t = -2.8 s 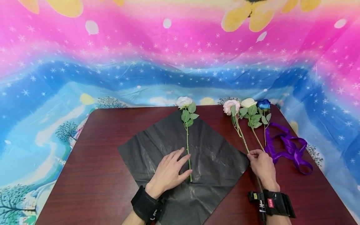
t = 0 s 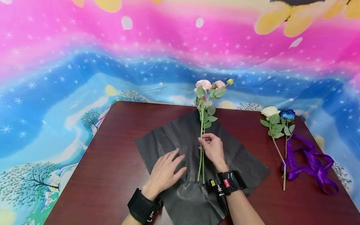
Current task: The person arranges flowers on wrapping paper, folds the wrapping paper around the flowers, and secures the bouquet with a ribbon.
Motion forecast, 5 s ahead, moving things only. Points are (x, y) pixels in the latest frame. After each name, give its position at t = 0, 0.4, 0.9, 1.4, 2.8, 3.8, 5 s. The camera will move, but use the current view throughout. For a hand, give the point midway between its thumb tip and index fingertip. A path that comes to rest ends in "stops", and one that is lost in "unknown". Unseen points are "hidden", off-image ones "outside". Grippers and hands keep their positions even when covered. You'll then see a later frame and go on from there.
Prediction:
pink rose spray with bud: (202, 117) (199, 121) (199, 123) (199, 125) stops
right hand: (200, 138) (198, 140) (198, 141) (198, 143) (210, 142) (246, 144) (271, 151)

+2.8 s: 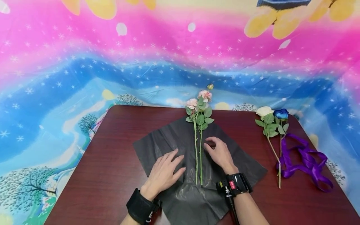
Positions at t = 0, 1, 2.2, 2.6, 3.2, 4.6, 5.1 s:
cream rose: (267, 135) (267, 135) (267, 135) (267, 135) (269, 135) (271, 128) (258, 123)
left hand: (184, 163) (194, 162) (206, 165) (207, 166) unknown
right hand: (205, 143) (241, 143) (265, 149) (275, 150) (280, 155) (279, 151) (264, 145)

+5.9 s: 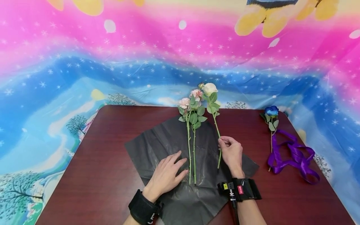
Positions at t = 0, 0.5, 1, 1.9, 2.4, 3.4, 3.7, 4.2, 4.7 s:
cream rose: (215, 120) (202, 123) (200, 126) (204, 129) stops
right hand: (220, 139) (205, 141) (200, 144) (198, 147) (202, 146) (226, 146) (234, 147) (243, 148) (252, 149)

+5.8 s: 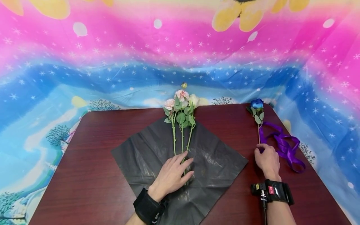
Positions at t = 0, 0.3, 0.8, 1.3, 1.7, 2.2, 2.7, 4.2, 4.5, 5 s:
blue rose: (258, 124) (258, 124) (258, 124) (258, 123) (258, 123) (258, 125) (260, 123) (229, 110) (213, 110) (192, 110)
right hand: (258, 147) (260, 149) (262, 149) (263, 153) (263, 153) (262, 154) (265, 150) (230, 139) (216, 140) (196, 139)

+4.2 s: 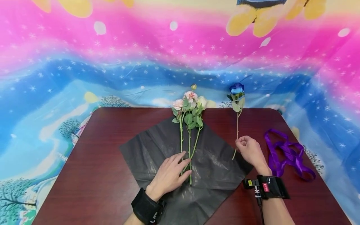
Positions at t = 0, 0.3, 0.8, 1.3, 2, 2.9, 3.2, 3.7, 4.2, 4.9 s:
blue rose: (238, 113) (223, 112) (201, 111) (191, 115) (195, 118) stops
left hand: (191, 166) (188, 166) (184, 166) (178, 166) (177, 166) (177, 166) (177, 166) (178, 167) (177, 170) (174, 179)
right hand: (238, 143) (224, 142) (204, 140) (194, 143) (192, 145) (193, 143) (194, 143) (196, 146) (200, 150) (205, 158)

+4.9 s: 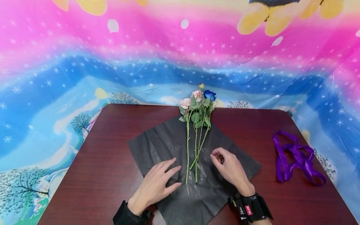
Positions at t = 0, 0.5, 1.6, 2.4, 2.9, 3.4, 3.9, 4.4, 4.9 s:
left hand: (181, 176) (178, 182) (174, 201) (168, 202) (169, 197) (170, 196) (170, 187) (172, 183) (171, 166)
right hand: (212, 157) (211, 164) (204, 184) (205, 202) (205, 207) (206, 203) (208, 188) (215, 181) (215, 168)

